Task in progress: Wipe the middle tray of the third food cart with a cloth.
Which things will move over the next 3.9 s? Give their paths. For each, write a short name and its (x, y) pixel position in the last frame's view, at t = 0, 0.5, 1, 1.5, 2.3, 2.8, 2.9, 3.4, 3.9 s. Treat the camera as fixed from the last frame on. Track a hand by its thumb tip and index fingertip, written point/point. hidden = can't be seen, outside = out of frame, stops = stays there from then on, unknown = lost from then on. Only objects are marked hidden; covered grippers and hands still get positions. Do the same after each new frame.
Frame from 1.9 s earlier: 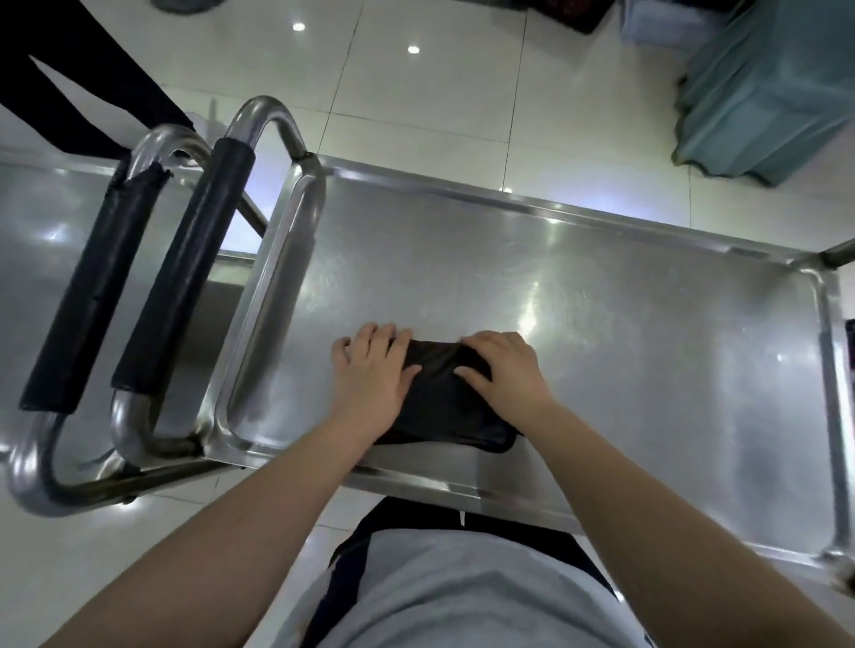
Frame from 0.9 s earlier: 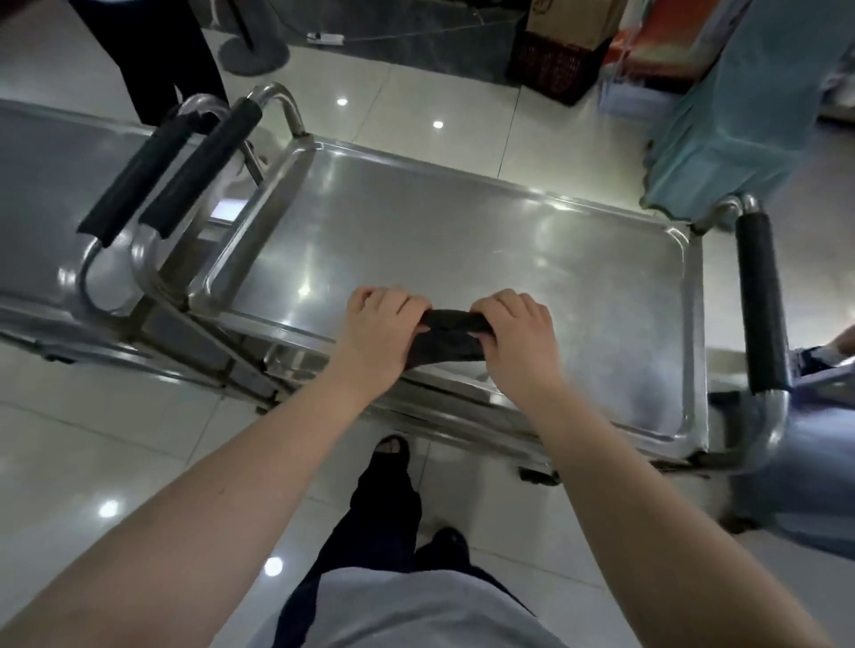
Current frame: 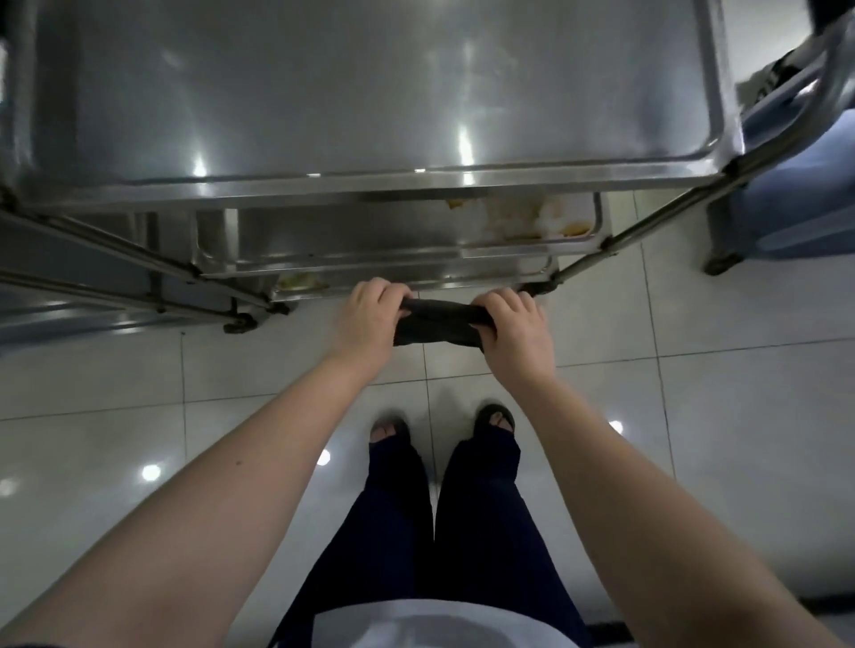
dark gray cloth: (441, 322) (494, 244) (496, 234) (485, 146) (482, 136) (551, 131) (545, 132) (557, 129) (510, 165)
left hand: (400, 305)/(405, 294) (469, 220)/(470, 214) (442, 174)/(440, 157) (424, 169)/(421, 143) stops
right hand: (482, 323)/(476, 306) (523, 225)/(522, 219) (474, 231)/(473, 205) (449, 144)/(455, 116) (449, 136)/(452, 109) (520, 127)/(531, 104) (506, 123)/(517, 98) (521, 125)/(534, 99) (482, 169)/(488, 140)

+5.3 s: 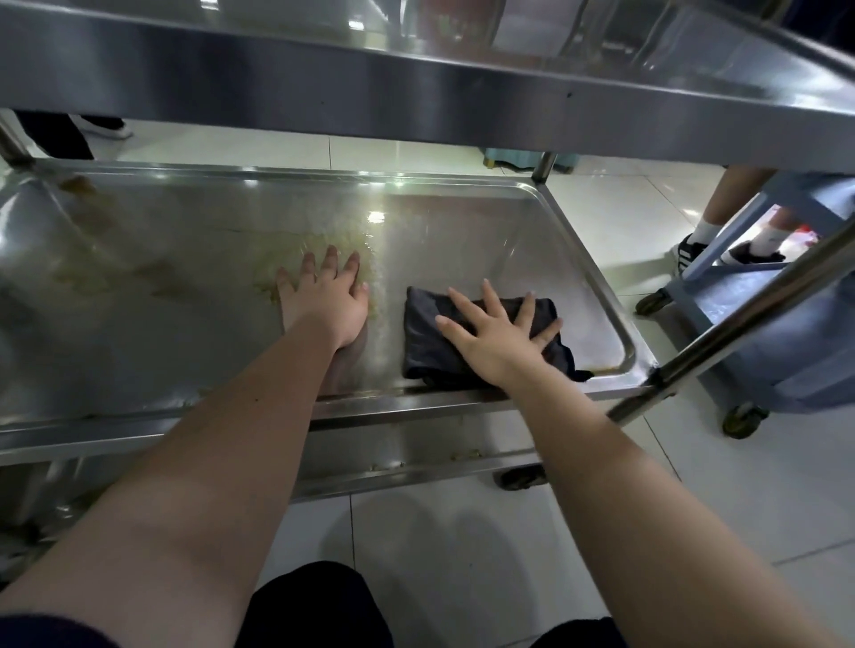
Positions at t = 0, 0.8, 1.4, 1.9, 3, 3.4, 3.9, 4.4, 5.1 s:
dark gray cloth: (484, 339) (466, 352) (518, 347) (434, 354) (360, 341) (352, 220) (348, 340) (353, 225) (354, 230)
left hand: (361, 278)/(352, 250) (361, 282)/(350, 253) (363, 280)/(354, 252) (264, 273)/(262, 245) (256, 267)/(251, 237) (255, 266)/(253, 236) (255, 265)/(251, 236) (256, 265)/(254, 235) (259, 265)/(246, 233)
right hand: (438, 319)/(451, 289) (413, 342)/(435, 305) (464, 343)/(479, 303) (372, 361)/(388, 312) (306, 361)/(315, 310) (292, 210)/(315, 194) (289, 349)/(300, 300) (302, 218)/(328, 201) (308, 227)/(324, 204)

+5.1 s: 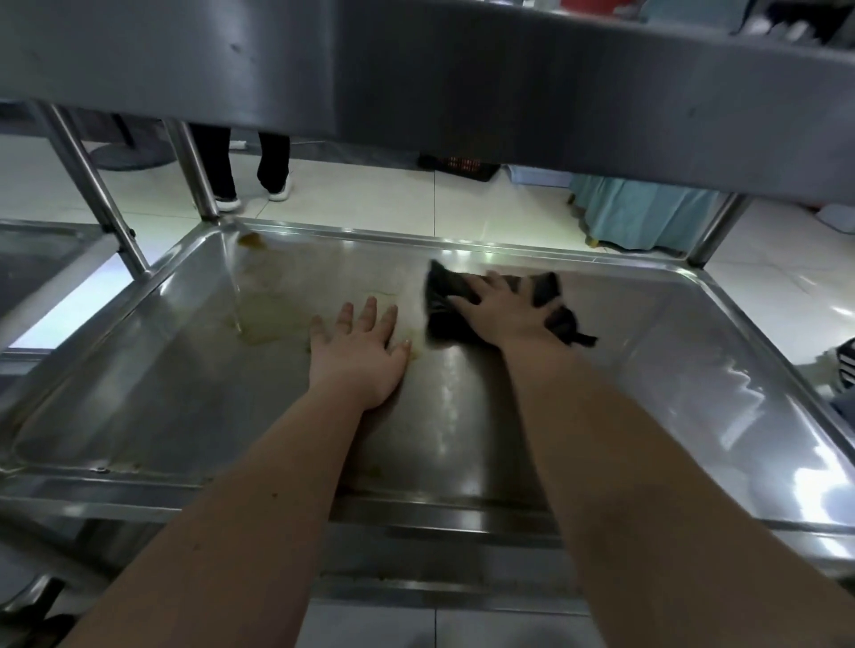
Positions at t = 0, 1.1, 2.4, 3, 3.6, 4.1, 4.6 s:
dark gray cloth: (497, 306) (485, 423) (578, 468) (429, 457) (340, 447) (366, 279) (324, 410)
left hand: (402, 335)/(392, 300) (393, 336)/(390, 304) (393, 344)/(388, 311) (474, 437)/(456, 367) (407, 457)/(383, 376) (409, 283)/(387, 251) (381, 443)/(371, 358)
right hand: (452, 298)/(466, 276) (428, 427)/(451, 370) (513, 460)/(529, 404) (467, 350)/(465, 319) (433, 325)/(439, 297) (445, 326)/(444, 297) (427, 335)/(428, 303)

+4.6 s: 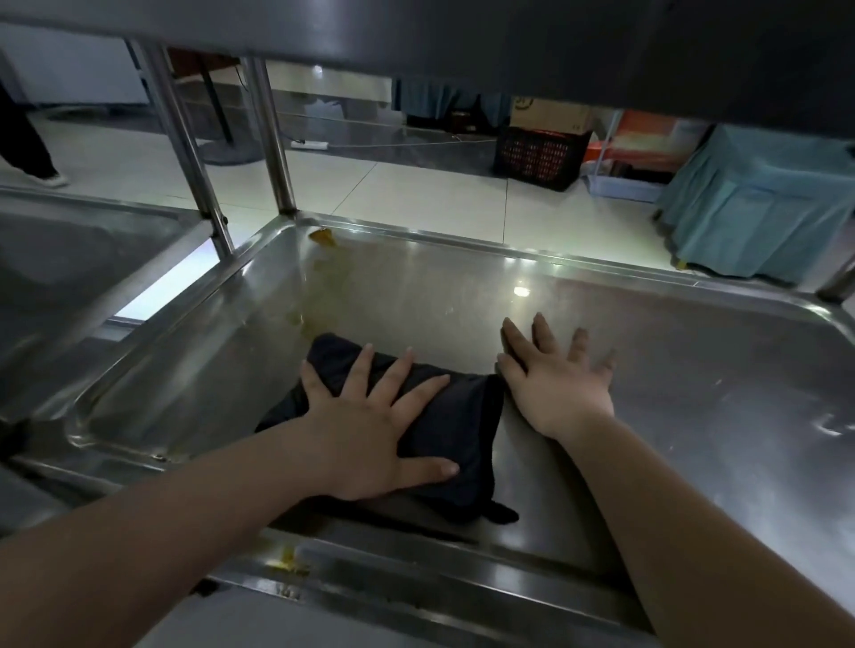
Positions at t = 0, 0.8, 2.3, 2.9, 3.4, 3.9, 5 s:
dark gray cloth: (394, 421) (406, 383) (264, 356) (244, 367) (281, 302) (218, 408) (182, 419)
left hand: (454, 468)/(447, 370) (464, 420)/(451, 344) (320, 375)/(318, 309) (294, 394)/(300, 320) (330, 316)/(326, 269) (273, 435)/(282, 348) (241, 441)/(243, 351)
right hand: (505, 351)/(508, 316) (510, 346)/(511, 314) (368, 335)/(376, 302) (361, 343)/(373, 305) (360, 347)/(372, 308) (357, 349)/(369, 310) (372, 415)/(376, 356)

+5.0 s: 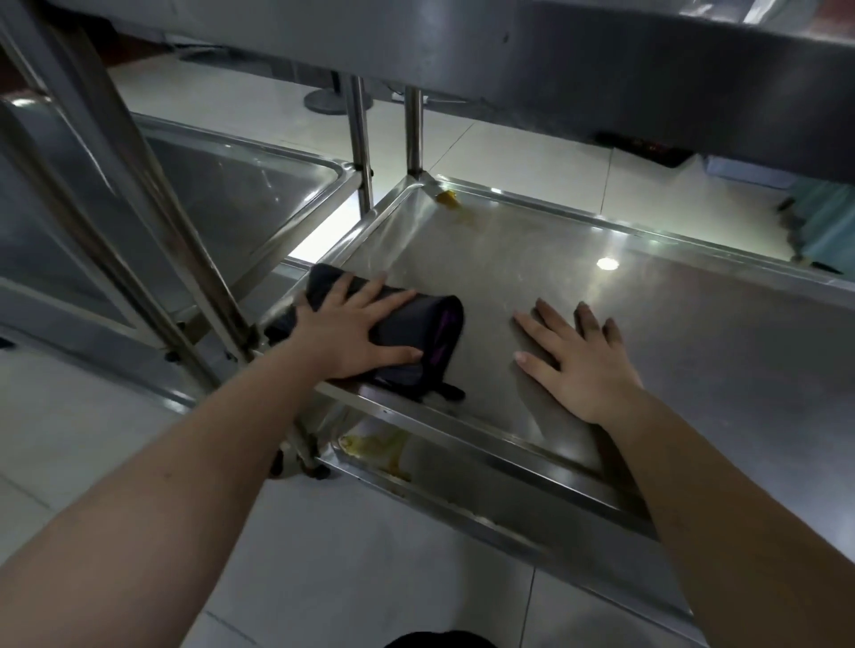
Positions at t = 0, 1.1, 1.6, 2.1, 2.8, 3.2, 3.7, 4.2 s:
dark gray cloth: (377, 331) (419, 258) (453, 243) (481, 255) (456, 265) (447, 269) (559, 286) (481, 270)
left hand: (422, 354)/(417, 287) (464, 272)/(452, 228) (490, 257)/(482, 217) (525, 273)/(511, 230) (505, 280)/(483, 238) (494, 281)/(474, 239) (615, 312)/(595, 264) (539, 286)/(515, 245)
right hand: (521, 352)/(518, 307) (543, 336)/(543, 292) (542, 340)/(540, 293) (537, 341)/(540, 294) (574, 347)/(586, 305) (635, 360)/(655, 321) stops

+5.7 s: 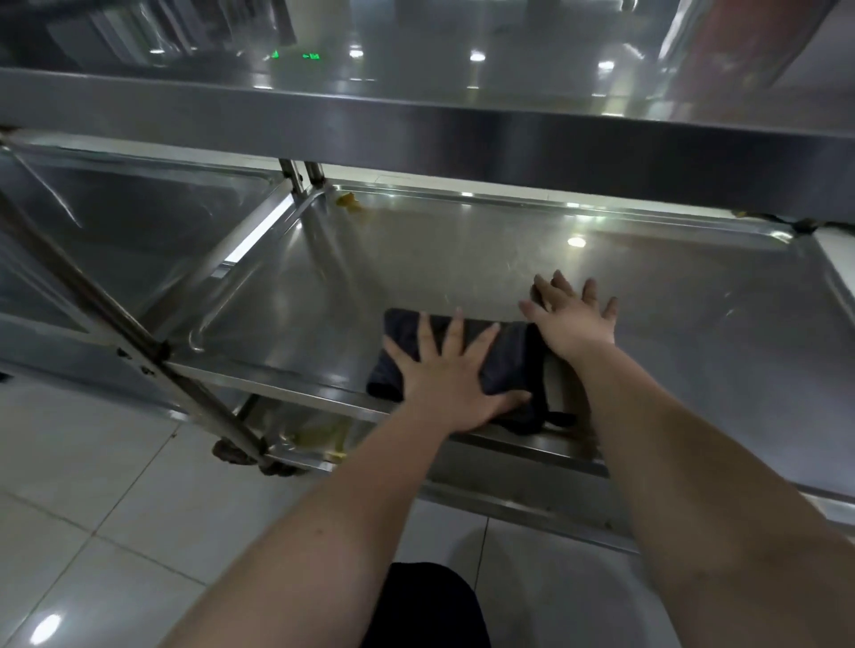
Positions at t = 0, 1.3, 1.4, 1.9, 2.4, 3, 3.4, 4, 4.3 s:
dark gray cloth: (461, 367) (592, 367) (594, 368) (804, 377) (697, 301) (559, 276) (749, 316) (807, 386) (623, 394)
left hand: (529, 392)/(491, 322) (492, 304)/(495, 274) (493, 304)/(496, 273) (493, 304)/(497, 276) (490, 305)/(491, 275) (491, 307)/(487, 276) (497, 306)/(496, 275) (495, 311)/(495, 279) (491, 313)/(490, 283)
right hand: (523, 300)/(536, 278) (520, 343)/(539, 301) (527, 345)/(551, 302) (728, 330)/(765, 320) (640, 282)/(667, 265) (515, 269)/(530, 245) (689, 283)/(718, 269) (744, 354)/(764, 330) (560, 369)/(586, 332)

